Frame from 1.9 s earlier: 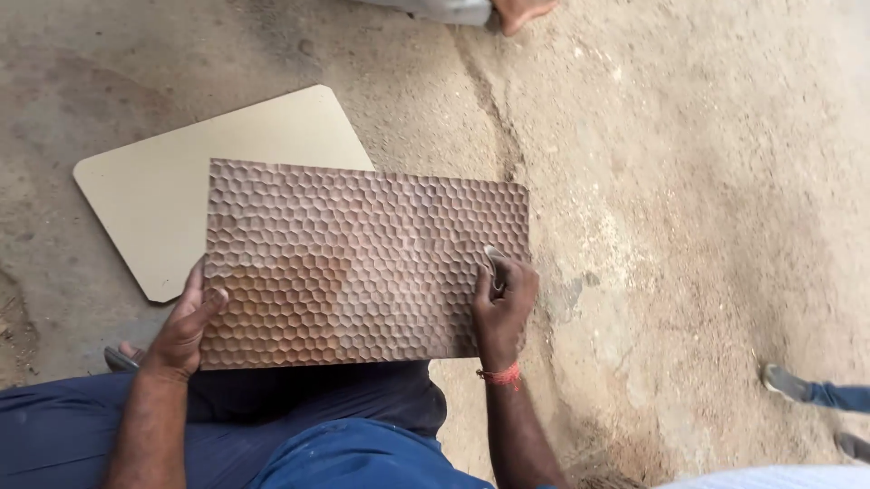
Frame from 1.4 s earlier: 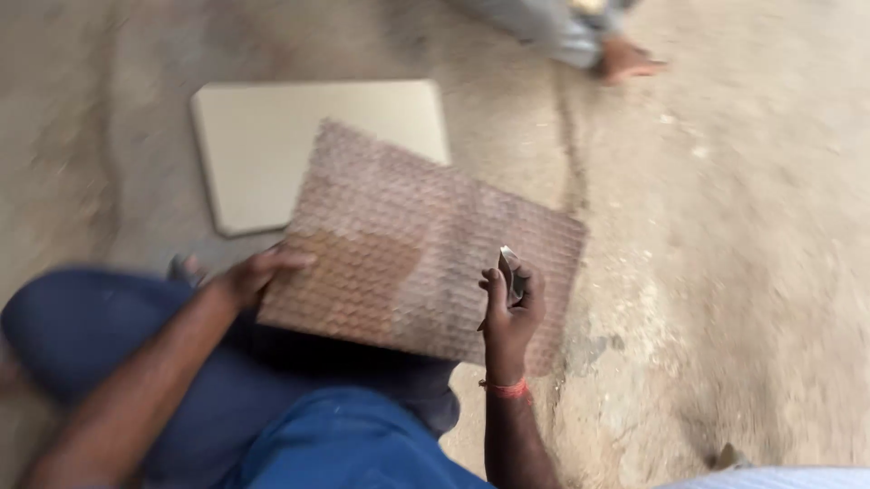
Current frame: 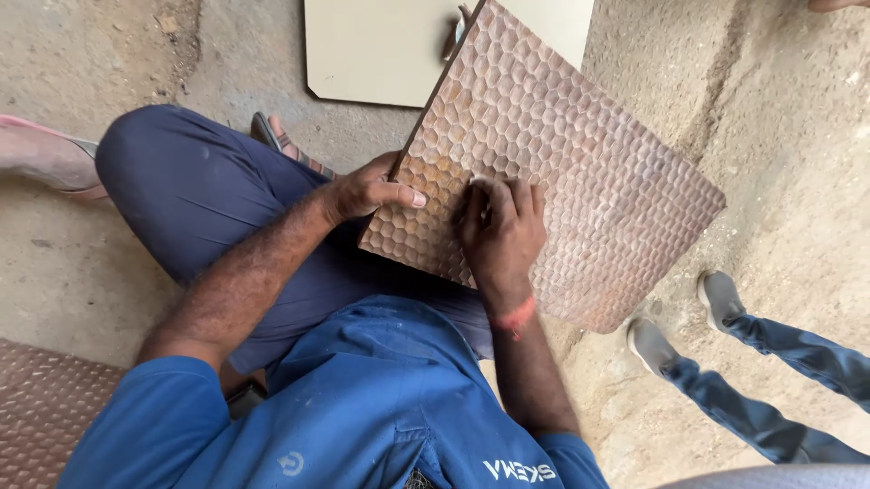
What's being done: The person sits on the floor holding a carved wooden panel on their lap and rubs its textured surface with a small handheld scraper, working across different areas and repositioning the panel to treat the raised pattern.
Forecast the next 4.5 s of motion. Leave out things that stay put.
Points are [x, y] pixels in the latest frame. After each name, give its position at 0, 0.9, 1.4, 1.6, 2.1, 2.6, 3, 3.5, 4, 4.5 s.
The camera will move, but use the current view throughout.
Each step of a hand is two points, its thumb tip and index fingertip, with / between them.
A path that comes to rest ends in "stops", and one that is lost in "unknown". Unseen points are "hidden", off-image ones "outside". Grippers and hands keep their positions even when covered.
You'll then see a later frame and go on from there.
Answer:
brown honeycomb-carved wooden panel: [540, 186] [533, 215] [521, 215] stops
left hand: [415, 199]/[442, 165] [416, 212]/[443, 177] [403, 205]/[430, 178] [403, 208]/[430, 174] [401, 205]/[425, 177] [402, 201]/[427, 173] [401, 205]/[425, 177] stops

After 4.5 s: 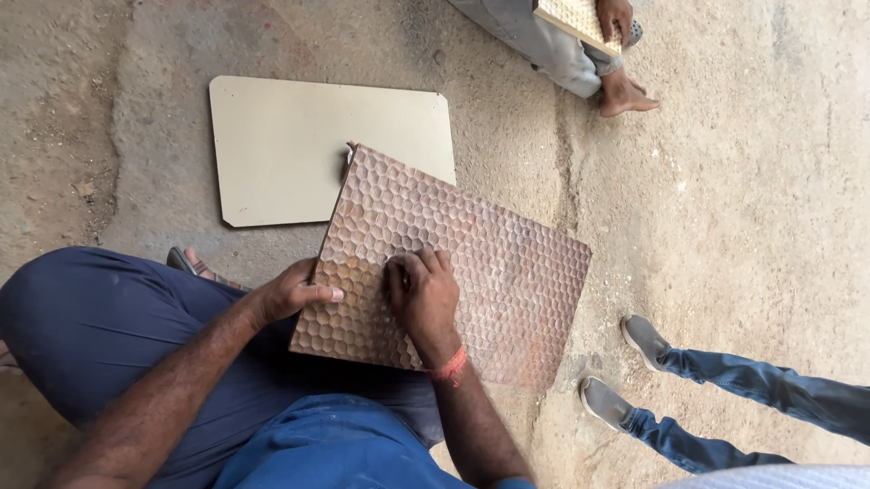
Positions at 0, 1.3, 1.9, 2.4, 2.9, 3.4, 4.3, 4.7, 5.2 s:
brown honeycomb-carved wooden panel: [439, 278] [438, 275] [458, 278] [473, 280] [475, 280] [475, 281] [459, 282] [459, 283] [453, 263]
small handheld scraper: [398, 270] [397, 276] [430, 275] [442, 279] [443, 276] [444, 277] [436, 280] [431, 275] [435, 266]
left hand: [335, 294]/[350, 270] [333, 295]/[349, 271] [336, 268]/[349, 239] [368, 260]/[353, 215] [400, 291]/[401, 250] [398, 289]/[399, 251] [342, 264]/[322, 239] [339, 288]/[346, 263] [343, 309]/[356, 266]
right hand: [391, 269]/[395, 263] [390, 272]/[395, 267] [418, 274]/[416, 268] [430, 278]/[429, 270] [432, 277]/[431, 269] [434, 278]/[433, 268] [425, 280]/[424, 273] [431, 272]/[429, 275] [430, 262]/[430, 254]

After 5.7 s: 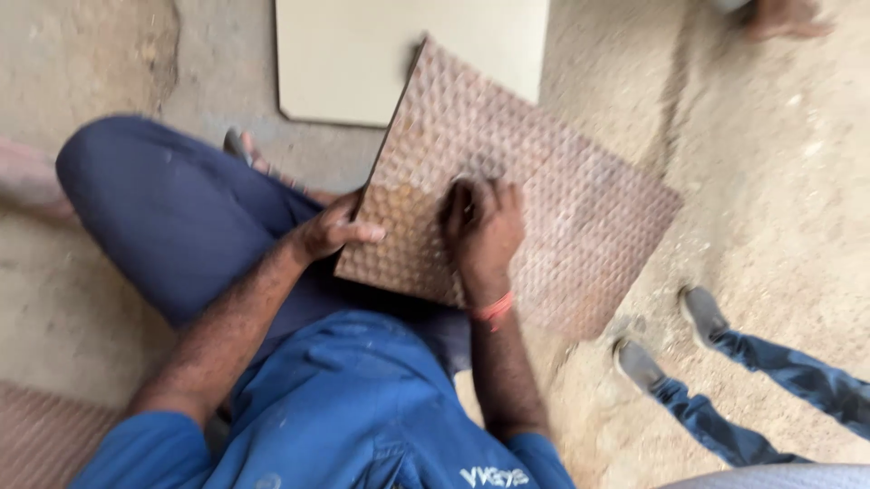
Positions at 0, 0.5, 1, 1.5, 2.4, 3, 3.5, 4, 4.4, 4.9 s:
brown honeycomb-carved wooden panel: [503, 201] [499, 223] [502, 224] [496, 231] [495, 226] [497, 226] [495, 214] stops
small handheld scraper: [464, 198] [455, 208] [464, 209] [463, 210] [463, 212] [467, 210] [471, 218] [488, 224] [470, 221] [485, 224]
right hand: [461, 193]/[466, 185] [455, 200]/[461, 195] [458, 204]/[463, 198] [458, 206]/[463, 199] [460, 207]/[464, 199] [462, 208]/[464, 199] [463, 211]/[463, 204] [483, 218]/[483, 211] [462, 211]/[465, 205] [484, 219]/[484, 213]

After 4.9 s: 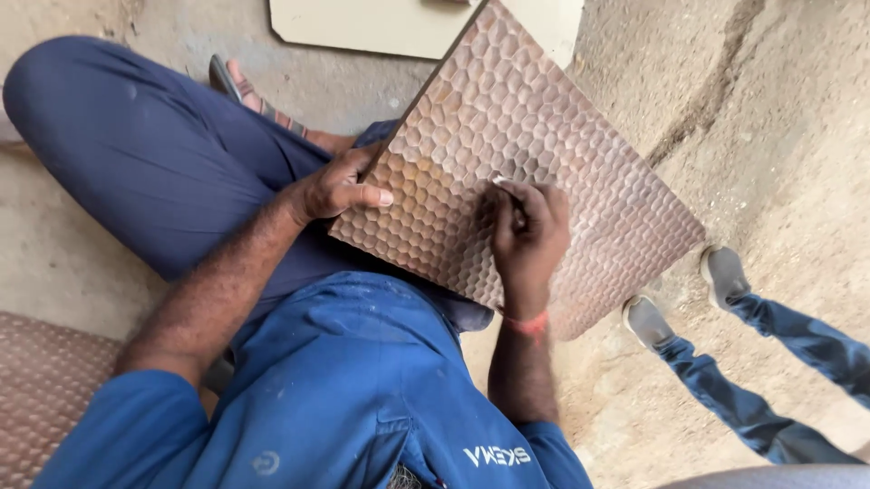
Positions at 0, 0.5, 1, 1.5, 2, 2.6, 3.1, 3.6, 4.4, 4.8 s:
brown honeycomb-carved wooden panel: [514, 186] [519, 191] [511, 194] [511, 194] [507, 200] stops
small handheld scraper: [508, 198] [501, 197] [496, 203] [499, 197] [497, 211] [512, 212] [527, 216] [501, 213] [524, 218] [505, 222]
right hand: [508, 192]/[509, 185] [500, 189]/[505, 179] [489, 200]/[494, 192] [492, 194]/[495, 185] [491, 207]/[494, 195] [507, 203]/[511, 198] [513, 210]/[517, 206] [500, 207]/[503, 197] [515, 219]/[517, 213] [503, 215]/[507, 208]

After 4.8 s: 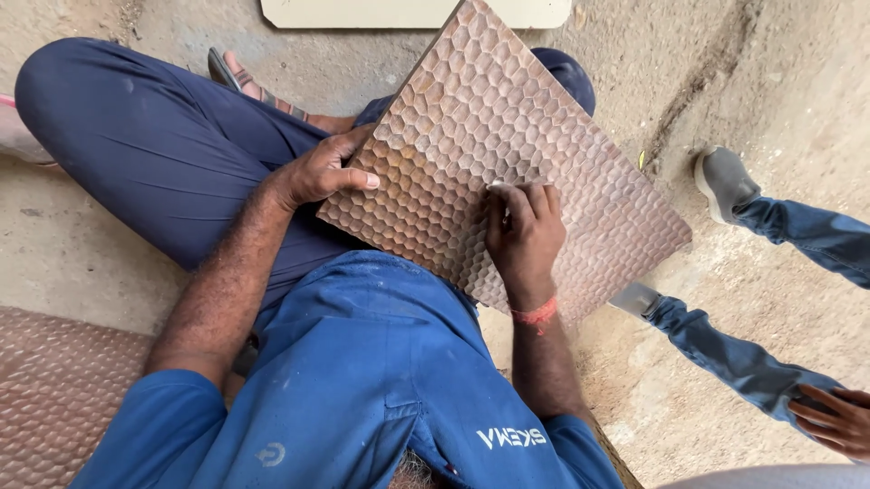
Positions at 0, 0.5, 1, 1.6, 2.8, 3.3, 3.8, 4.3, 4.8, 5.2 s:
brown honeycomb-carved wooden panel: [499, 174] [495, 171] [495, 171] [530, 131] [434, 44] [419, 32] [406, 37] [409, 34] [408, 42] [414, 51]
small handheld scraper: [500, 201] [537, 206] [637, 284] [723, 220] outside [457, 15] [418, 25] [414, 18] [425, 35] [482, 34]
left hand: [372, 182]/[395, 128] [369, 181]/[394, 129] [370, 183]/[389, 129] [344, 137]/[361, 87] [334, 133]/[319, 72] [330, 118]/[312, 67] [327, 113]/[308, 67] [326, 113]/[307, 75] [318, 111]/[299, 66] [312, 128]/[294, 78]
right hand: [498, 194]/[500, 186] [526, 201]/[526, 197] [675, 262]/[676, 256] [775, 201]/[758, 211] outside [447, 12]/[448, 5] [413, 13]/[412, 16] [416, 3]/[411, 2] [426, 21]/[421, 21] [460, 22]/[457, 22]

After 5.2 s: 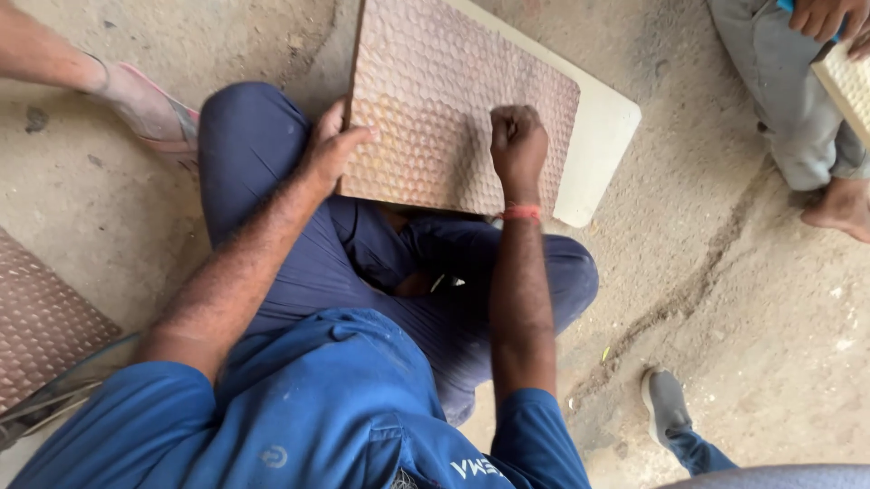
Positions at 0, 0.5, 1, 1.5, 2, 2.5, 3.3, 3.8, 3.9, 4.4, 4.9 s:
brown honeycomb-carved wooden panel: [459, 114] [464, 123] [466, 131] [462, 136] [460, 129] [455, 130] [452, 133] [451, 136] [452, 137] [452, 141] [457, 142]
small handheld scraper: [506, 126] [475, 122] [480, 123] [476, 126] [477, 128] [475, 127] [475, 129] [476, 130] [478, 130] [474, 133] [484, 133]
left hand: [372, 131]/[376, 102] [372, 143]/[374, 114] [372, 149]/[375, 117] [370, 151]/[373, 116] [369, 148]/[371, 115] [369, 148]/[369, 113] [368, 147]/[370, 106] [372, 143]/[375, 109] [373, 143]/[375, 111] stops
right hand: [494, 115]/[492, 113] [472, 124]/[472, 122] [476, 124]/[475, 125] [475, 129]/[474, 129] [478, 124]/[477, 123] [474, 126]/[476, 122] [474, 129]/[475, 126] [473, 129]/[474, 126] [474, 128]/[475, 124] [471, 135]/[469, 132] [480, 135]/[477, 135]

